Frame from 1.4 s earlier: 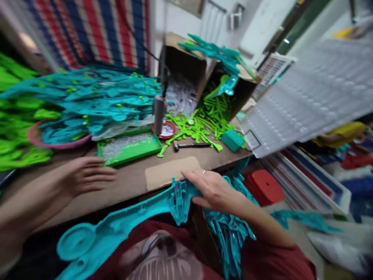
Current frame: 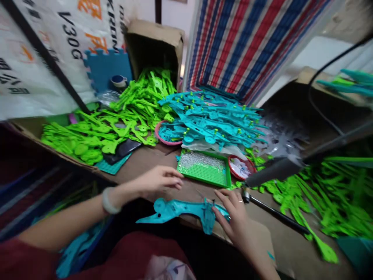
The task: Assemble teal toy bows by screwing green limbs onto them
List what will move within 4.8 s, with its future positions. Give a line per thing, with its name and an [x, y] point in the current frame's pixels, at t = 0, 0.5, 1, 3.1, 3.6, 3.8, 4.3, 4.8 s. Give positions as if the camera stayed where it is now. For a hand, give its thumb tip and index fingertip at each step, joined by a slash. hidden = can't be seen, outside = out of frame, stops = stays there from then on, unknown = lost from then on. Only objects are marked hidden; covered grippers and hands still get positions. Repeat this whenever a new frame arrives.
teal toy bow body: [207, 215] [210, 214] [206, 214] [219, 202] stops
green limb inner half: hidden hidden hidden hidden hidden hidden [182, 182] [207, 205]
left hand: [186, 183]/[186, 181] [174, 170]/[171, 168] [194, 172]/[189, 170] unknown
right hand: [215, 208]/[213, 193] [210, 217]/[212, 194] [221, 218]/[218, 202] unknown

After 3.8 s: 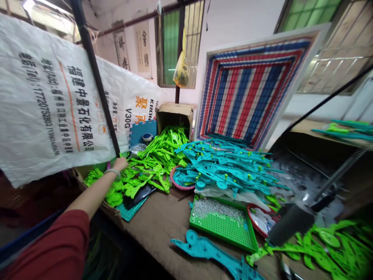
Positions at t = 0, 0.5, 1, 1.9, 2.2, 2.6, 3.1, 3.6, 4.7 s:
teal toy bow body: [242, 271] [242, 271] [242, 271] [242, 271] [242, 271] outside outside stops
green limb inner half: hidden [196, 233] [226, 271] [226, 277] [210, 257] [178, 244] [193, 242] [211, 265] [210, 261]

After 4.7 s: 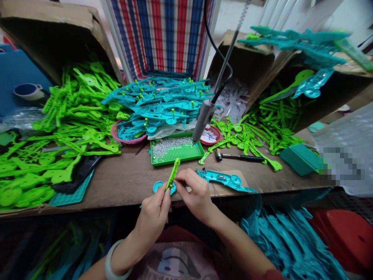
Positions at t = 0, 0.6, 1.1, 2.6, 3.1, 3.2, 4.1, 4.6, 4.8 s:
green limb inner half: [170, 181] [173, 187] [171, 188] [165, 186] [166, 187] [166, 187] [166, 188] [171, 194] [170, 192]
left hand: [169, 193]/[173, 185] [171, 197]/[177, 194] [170, 201]/[173, 189] [164, 199]/[169, 193] [165, 198]/[171, 190] [164, 198]/[170, 190] [165, 200]/[171, 191] [169, 201]/[177, 206] [169, 201]/[175, 204]
right hand: [177, 181]/[174, 185] [177, 187]/[177, 189] [175, 188]/[173, 190] [169, 189]/[164, 187] [170, 188]/[169, 188] [169, 189]/[169, 187] [169, 189]/[166, 189] [172, 192]/[173, 187] [173, 188]/[178, 174]

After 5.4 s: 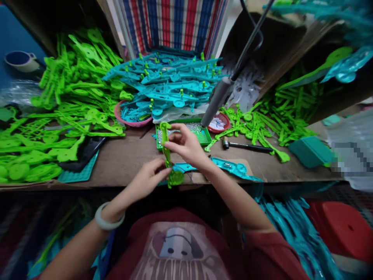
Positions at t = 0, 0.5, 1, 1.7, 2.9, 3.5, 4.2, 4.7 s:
teal toy bow body: [207, 164] [204, 161] [201, 155] [200, 163] [210, 165] [211, 169] [207, 169] [208, 168]
green limb inner half: [167, 154] [151, 165] [146, 168] [148, 167] [150, 167] [154, 168] [153, 162] [153, 161]
left hand: [170, 171]/[169, 174] [160, 168]/[157, 174] [156, 171]/[153, 180] [156, 180]/[159, 171] [169, 185]/[166, 176] [174, 188]/[172, 179] [171, 173]/[172, 169] [172, 171]/[174, 170]
right hand: [167, 147]/[172, 132] [179, 168]/[177, 161] [175, 166]/[174, 157] [165, 176]/[164, 179] [174, 174]/[171, 179] [174, 175]/[172, 179] [181, 169]/[175, 172] [181, 170]/[177, 174]

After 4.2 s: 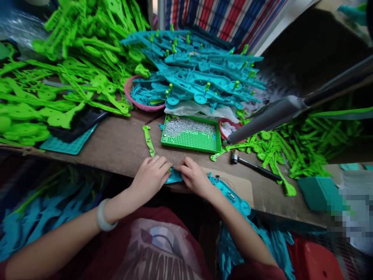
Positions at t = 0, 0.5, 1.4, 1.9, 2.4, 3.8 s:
left hand: [169, 171]/[171, 167] [171, 170]/[172, 170] [179, 182]/[183, 173] [180, 179]/[183, 182] [183, 180]/[183, 180] [213, 207]/[214, 193]
right hand: [181, 171]/[173, 171] [180, 172]/[175, 174] [190, 174]/[184, 175] [194, 173]/[192, 176] [196, 176]/[192, 178] [241, 186]/[233, 172]

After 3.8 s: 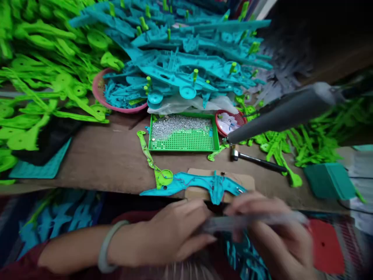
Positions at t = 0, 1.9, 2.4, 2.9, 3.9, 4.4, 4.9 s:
translucent plastic blade: [251, 222] hidden hidden [138, 174] stops
green limb cover half: hidden hidden outside [93, 190] [151, 172] [149, 179] [152, 180]
left hand: [208, 238]/[211, 215] [52, 56]/[53, 64] outside unknown

